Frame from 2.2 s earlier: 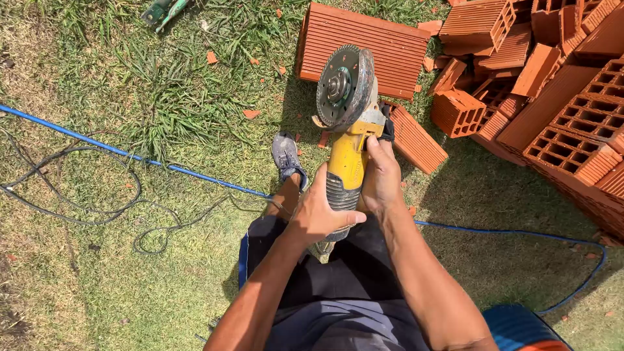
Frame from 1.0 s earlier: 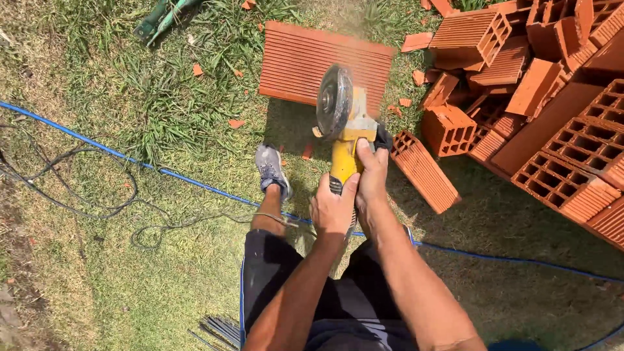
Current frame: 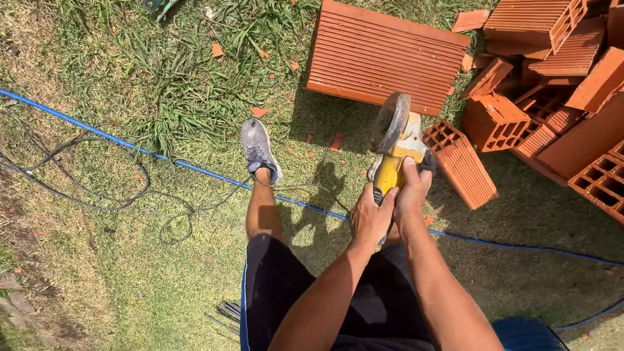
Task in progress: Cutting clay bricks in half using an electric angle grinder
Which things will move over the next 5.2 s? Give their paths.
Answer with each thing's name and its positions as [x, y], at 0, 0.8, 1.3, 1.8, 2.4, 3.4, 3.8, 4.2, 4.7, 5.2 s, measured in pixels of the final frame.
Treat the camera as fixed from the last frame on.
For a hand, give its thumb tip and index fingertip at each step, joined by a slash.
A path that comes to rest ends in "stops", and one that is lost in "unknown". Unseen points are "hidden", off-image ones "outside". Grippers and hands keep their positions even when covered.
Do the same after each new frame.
yellow angle grinder: [391, 170] [377, 175] [378, 179] [417, 163] [393, 196] [372, 178] [374, 175] stops
left hand: [394, 185]/[374, 184] [375, 188]/[366, 192] [378, 193]/[361, 189] [426, 185]/[398, 172] [400, 213]/[378, 202] [374, 194]/[360, 180] [378, 191]/[363, 177] stops
right hand: [403, 155]/[408, 162] [385, 163]/[393, 169] [392, 172]/[406, 173] [426, 157]/[450, 135] [402, 190]/[406, 194] [383, 178]/[399, 166] [386, 174]/[403, 160] [382, 174]/[399, 161] [382, 171]/[399, 158] [382, 173]/[394, 163]

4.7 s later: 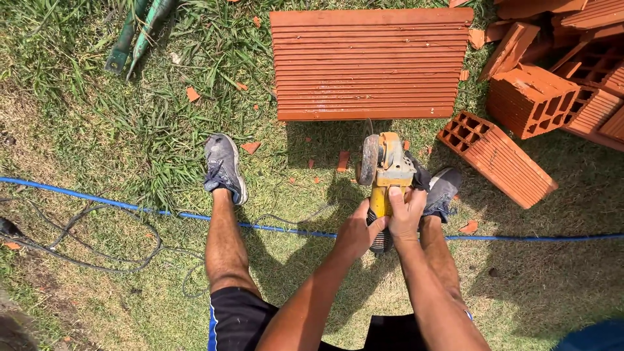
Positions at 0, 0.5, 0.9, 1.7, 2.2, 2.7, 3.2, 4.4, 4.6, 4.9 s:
yellow angle grinder: [381, 193] [380, 192] [380, 191] [380, 188] [381, 187] [381, 184] stops
left hand: [388, 216]/[371, 201] [387, 213]/[367, 200] [385, 213]/[366, 200] [388, 210]/[369, 197] [390, 207]/[369, 195] [387, 205]/[367, 193] [385, 203]/[366, 191] [389, 200]/[368, 190] [389, 199]/[369, 189] [391, 204]/[370, 195]
right hand: [392, 189]/[410, 169] [394, 190]/[407, 174] [393, 189]/[406, 172] [398, 187]/[410, 171] [395, 182]/[410, 164] [393, 179]/[410, 159] [398, 185]/[413, 167] [394, 175]/[409, 157] stops

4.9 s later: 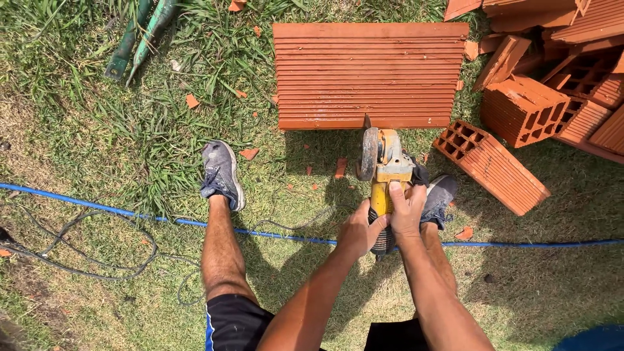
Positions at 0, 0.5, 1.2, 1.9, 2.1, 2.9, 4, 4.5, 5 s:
yellow angle grinder: [381, 189] [385, 185] [387, 176] [389, 169] [389, 168] [390, 164] [394, 153] [393, 148] [394, 146]
left hand: [390, 212]/[369, 203] [394, 211]/[373, 200] [394, 202]/[375, 194] [398, 197]/[382, 190] [398, 194]/[381, 188] [398, 191]/[384, 196] [403, 181]/[388, 188] stops
right hand: [392, 185]/[404, 171] [401, 184]/[410, 178] [404, 172]/[412, 176] [404, 161]/[414, 169] [403, 159]/[413, 167] [406, 158]/[420, 150] [408, 144]/[418, 146] [409, 138]/[420, 141] [407, 132]/[417, 144]

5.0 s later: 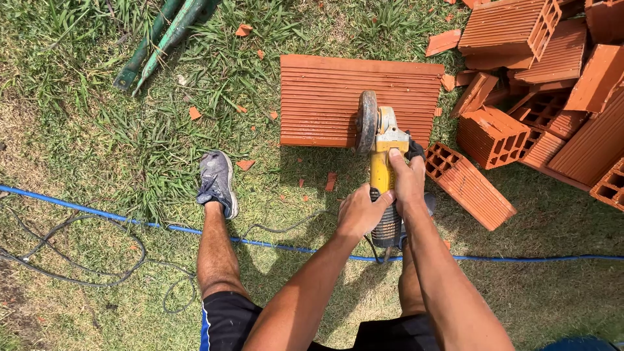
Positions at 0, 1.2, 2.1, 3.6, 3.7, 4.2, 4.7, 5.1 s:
yellow angle grinder: [381, 164] [384, 153] [386, 137] [387, 116] [387, 116] [388, 114] [386, 122] [385, 139]
left hand: [390, 191]/[378, 203] [394, 178]/[379, 193] [397, 165]/[378, 172] [396, 143]/[380, 158] [396, 143]/[379, 157] [399, 137]/[380, 149] [396, 148]/[380, 164] [396, 165]/[379, 174]
right hand: [393, 153]/[401, 163] [386, 137]/[395, 151] [391, 119]/[399, 132] [394, 96]/[407, 109] [393, 94]/[407, 108] [393, 92]/[410, 105] [393, 102]/[406, 116] [390, 120]/[403, 132]

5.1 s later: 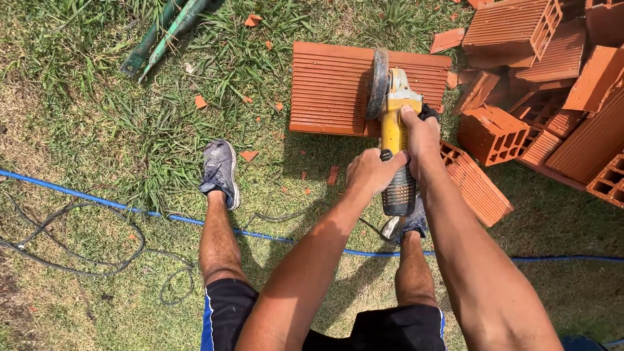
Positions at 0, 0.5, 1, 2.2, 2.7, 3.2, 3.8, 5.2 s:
yellow angle grinder: [393, 127] [390, 149] [384, 175] [371, 198] [370, 194] [367, 191] [367, 187] [363, 183]
left hand: [404, 151]/[385, 161] [401, 174]/[384, 188] [391, 198]/[378, 206] [373, 219]/[357, 210] [373, 214]/[357, 206] [372, 207]/[355, 200] [372, 205]/[356, 198] [368, 199]/[352, 192]
right hand: [399, 108]/[409, 122] [391, 131]/[401, 143] [393, 160]/[403, 172] [388, 197]/[398, 191] [382, 192]/[391, 190] [381, 190]/[392, 182] [379, 188]/[389, 181] [372, 177]/[381, 172]

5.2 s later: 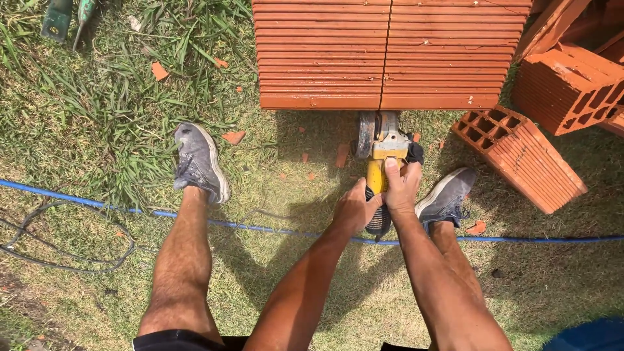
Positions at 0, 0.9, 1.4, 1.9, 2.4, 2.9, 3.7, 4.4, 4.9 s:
yellow angle grinder: [377, 169] [400, 216] [420, 218] [432, 225] [453, 228] [448, 231] [467, 231] [463, 225] [470, 236]
large ribbed clay brick: [387, 44] [380, 31] [378, 34] [368, 56] [376, 87] [394, 66] [385, 24] outside [362, 59]
left hand: [384, 193]/[363, 180] [277, 79]/[245, 48] [272, 55]/[249, 37] [285, 101]/[262, 87] [310, 154]/[279, 131] [297, 91]/[303, 120] [392, 112]/outside [377, 52]/outside [363, 119]/[426, 4]
right hand: [390, 161]/[402, 151] [419, 200]/[416, 210] [444, 207]/[440, 214] [460, 215]/[455, 217] [482, 226]/[475, 228] [481, 226]/[474, 237] [501, 233]/[492, 229] [497, 223]/[489, 222] [506, 236]/[494, 243]

